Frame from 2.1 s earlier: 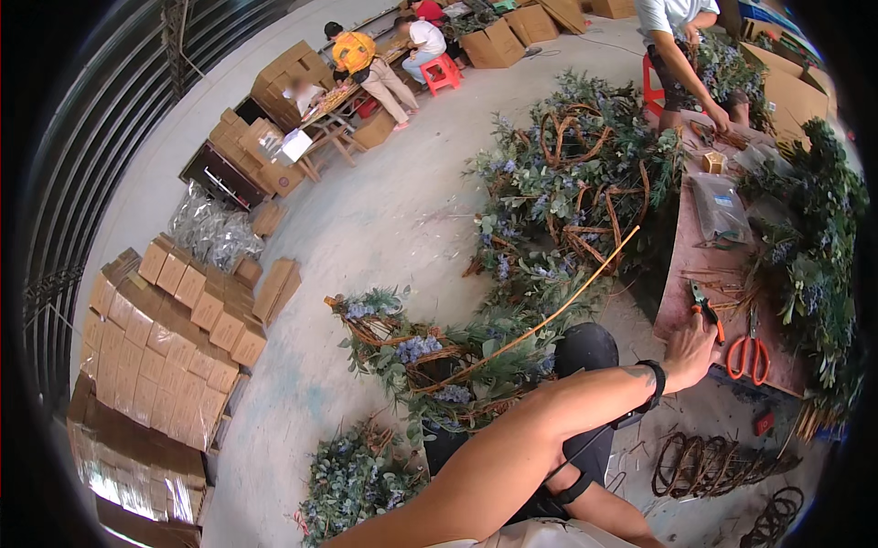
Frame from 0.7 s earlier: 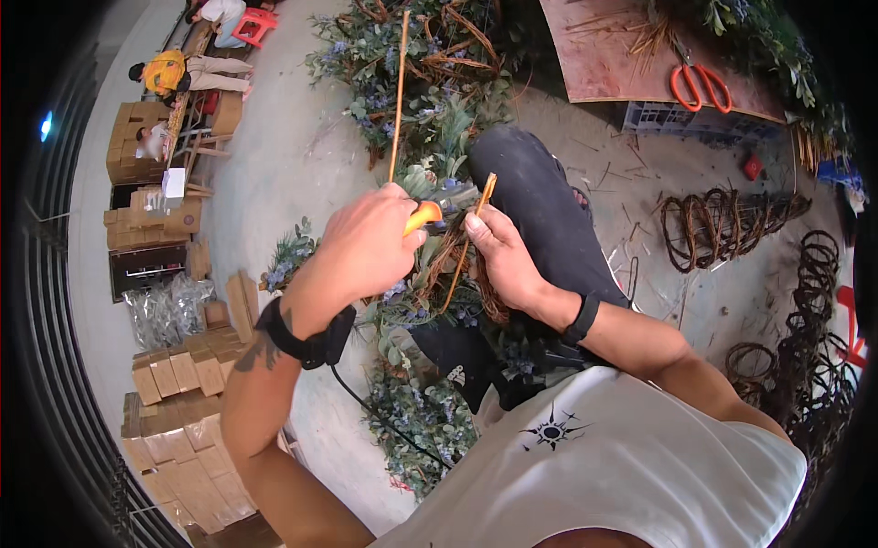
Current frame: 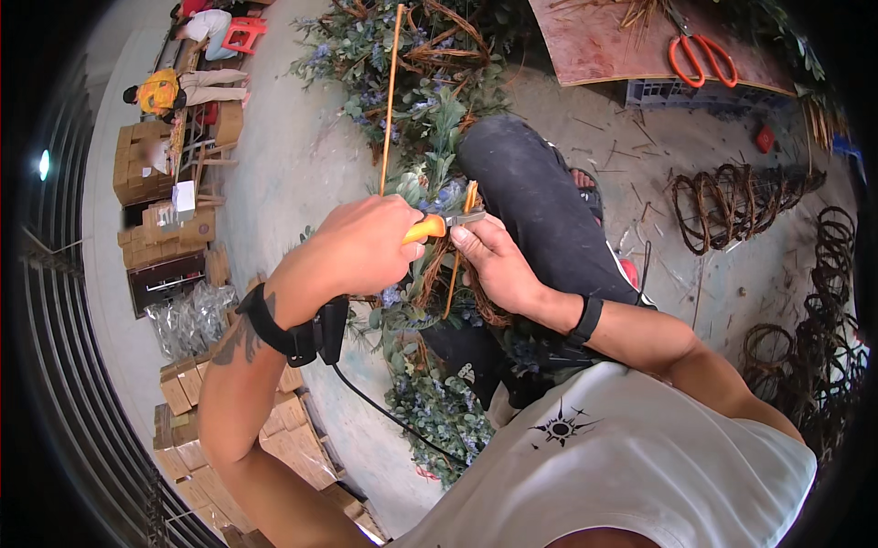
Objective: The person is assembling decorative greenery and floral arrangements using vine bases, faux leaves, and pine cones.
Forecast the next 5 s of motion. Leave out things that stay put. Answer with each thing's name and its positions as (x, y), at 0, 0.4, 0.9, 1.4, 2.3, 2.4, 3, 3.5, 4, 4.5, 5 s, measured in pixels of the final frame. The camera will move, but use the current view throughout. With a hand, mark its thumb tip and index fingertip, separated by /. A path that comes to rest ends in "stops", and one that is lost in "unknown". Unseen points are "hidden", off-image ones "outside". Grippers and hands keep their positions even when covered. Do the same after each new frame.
orange-handled pliers: (439, 225) (441, 218) (426, 225) (592, 56) (578, 49) stops
vine cone with greenery and blue flowers: (405, 253) (405, 249) (404, 252) (405, 274) (372, 271) (365, 275) (375, 271) (375, 269) (370, 270) (367, 276) (373, 269)
left hand: (409, 254)/(405, 236) (421, 237)/(407, 227) (411, 224)/(384, 220) (581, 86)/(564, 66) (454, 262)/(448, 254) (451, 268)/(444, 259) (468, 273)/(458, 255) (479, 273)/(468, 252) (478, 269)/(464, 253) (469, 257)/(462, 260) (477, 268)/(470, 229)
right hand: (455, 231)/(443, 238) (453, 235)/(445, 237) (447, 238)/(445, 242) (450, 239)/(445, 251) (471, 221)/(459, 193) (480, 231)/(455, 217) (481, 234)/(477, 223) (491, 217)/(478, 225) (491, 238)/(490, 235) (476, 240)/(469, 234) (473, 209)/(477, 212)

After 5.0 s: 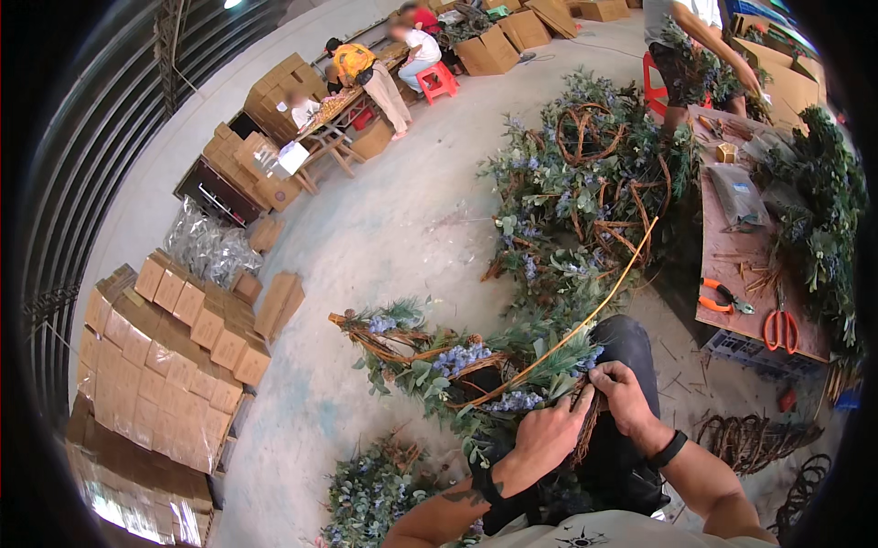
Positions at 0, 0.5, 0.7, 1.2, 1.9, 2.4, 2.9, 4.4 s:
vine cone with greenery and blue flowers: (480, 367) (479, 368) (481, 361) (483, 362) (502, 370) (502, 368) (493, 368) (505, 365)
left hand: (569, 417)/(586, 385) (579, 405)/(578, 397) (577, 402)/(574, 399) (564, 417)/(565, 399) (573, 395)/(558, 390) (574, 397)/(570, 391) (560, 398)/(583, 378) (517, 480)/(518, 470)
right hand: (591, 372)/(589, 376) (601, 376)/(594, 378) (605, 376)/(580, 377) (599, 376)/(564, 380) (590, 387)/(565, 400) (578, 382)/(580, 379) (598, 377)/(585, 389) (573, 362)/(563, 364)

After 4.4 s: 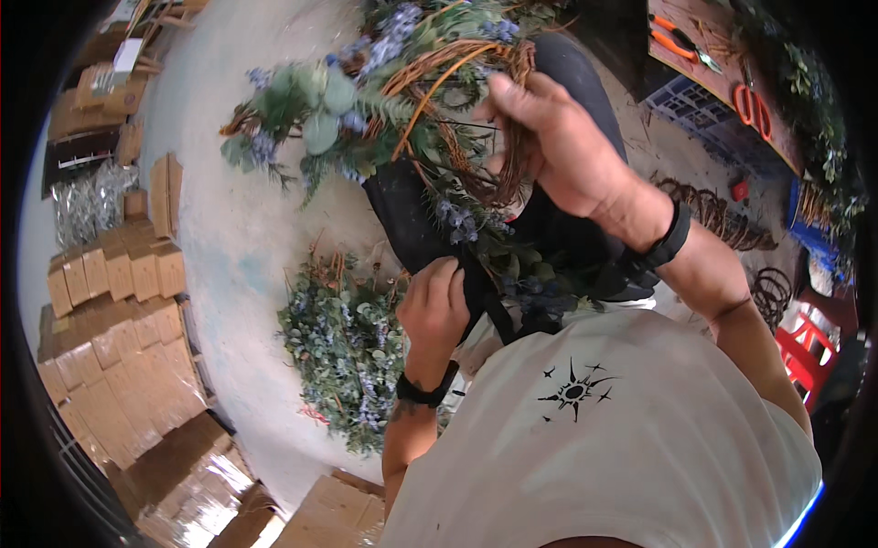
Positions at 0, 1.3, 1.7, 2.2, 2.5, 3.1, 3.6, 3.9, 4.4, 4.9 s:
vine cone with greenery and blue flowers: (391, 103) (411, 110) (401, 101) (378, 104) (383, 94) (405, 78) (407, 72) (411, 79) (415, 73) (398, 80)
left hand: (461, 267)/(457, 254) (500, 192)/(510, 187) (502, 195)/(507, 173) (417, 204)/(422, 181) (415, 191)/(430, 175) (509, 183)/(494, 160) (432, 134)/(447, 102) (418, 149)/(442, 113) (367, 158)/(383, 110) (394, 173)/(400, 141)
right hand: (500, 75)/(482, 88) (601, 153)/(567, 154) (556, 166)/(559, 160) (553, 175)/(546, 169) (567, 155)/(530, 151) (541, 161)/(559, 154) (554, 114)/(544, 107) (549, 89)/(531, 85) (572, 110)/(535, 98) (563, 133)/(548, 113)

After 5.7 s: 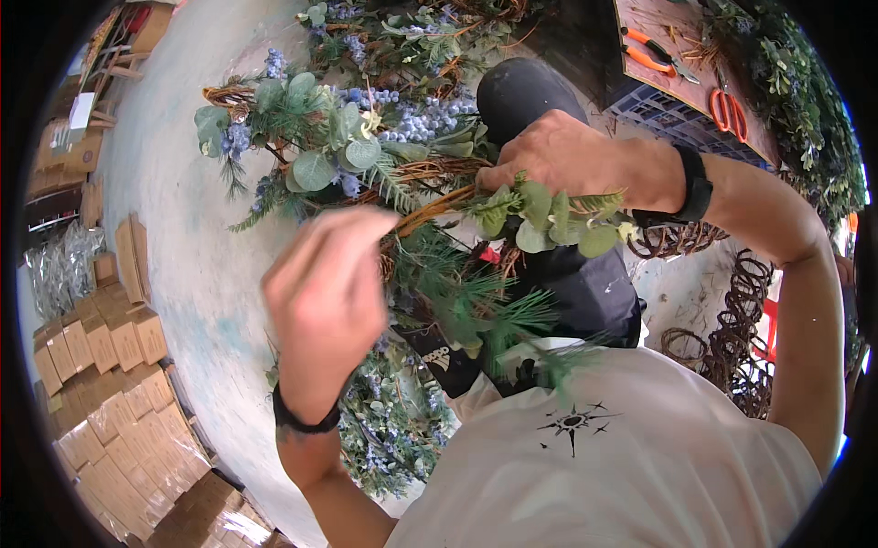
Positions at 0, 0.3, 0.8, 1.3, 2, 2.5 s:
vine cone with greenery and blue flowers: (364, 158) (377, 165) (371, 181) (369, 202) (357, 202) (364, 193)
left hand: (369, 232)/(386, 212) (464, 221)/(459, 216) (446, 240)/(444, 238) (430, 273)/(428, 271) (476, 227)/(474, 223) (483, 220)/(482, 216)
right hand: (528, 204)/(483, 181) (512, 220)/(489, 200) (501, 211)/(493, 202) (549, 245)/(548, 227) (521, 211)/(541, 173) (504, 192)/(520, 136)

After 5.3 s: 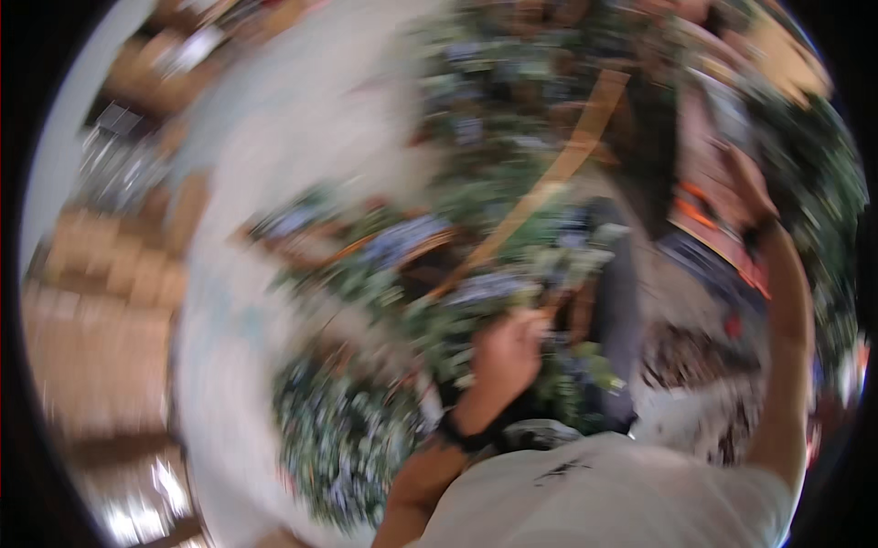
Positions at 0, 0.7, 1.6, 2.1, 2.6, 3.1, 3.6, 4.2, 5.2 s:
vine cone with greenery and blue flowers: (432, 260) (438, 277) (430, 283) (430, 279) (433, 281) (428, 278) stops
left hand: (542, 324)/(539, 320) (529, 320)/(525, 317) (533, 318)/(528, 303) (527, 317)/(516, 301) (525, 316)/(515, 306) (526, 314)/(517, 314) (525, 314)/(518, 314) (528, 313)/(521, 315) (531, 316)/(523, 321)
right hand: (730, 154)/(719, 142) (643, 247)/(633, 236) (559, 316)/(555, 309) (547, 320)/(543, 311) (549, 352)/(530, 335) (543, 318)/(538, 312) (548, 319)/(545, 313) (552, 318)/(550, 314) (529, 310)/(529, 305)

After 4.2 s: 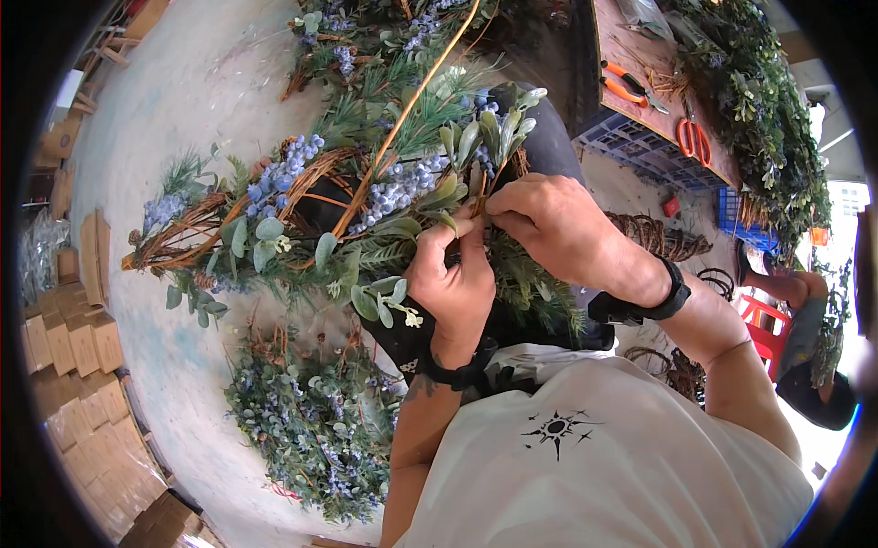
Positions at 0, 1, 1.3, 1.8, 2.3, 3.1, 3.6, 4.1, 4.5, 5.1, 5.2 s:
vine cone with greenery and blue flowers: (336, 203) (334, 203) (331, 200) (334, 202) (341, 210) (358, 218) (345, 219) (341, 231) (354, 242) (321, 119) (351, 143)
left hand: (473, 218)/(465, 222) (477, 222)/(469, 229) (474, 223)/(462, 237) (465, 216)/(455, 236) (477, 227)/(470, 220) (354, 209)/(352, 205) (359, 245)/(346, 238) (402, 266)/(409, 252) (390, 216)/(389, 203) (358, 185)/(358, 154) (419, 214)/(418, 180)
right hand: (505, 218)/(500, 215) (477, 211)/(476, 205) (495, 218)/(507, 228) (506, 224)/(505, 231) (552, 129)/(537, 137) (539, 138)/(506, 143) (545, 170)/(521, 164) (549, 174)/(513, 170) (491, 139)/(471, 147) (417, 219)/(404, 162) (471, 247)/(445, 199)

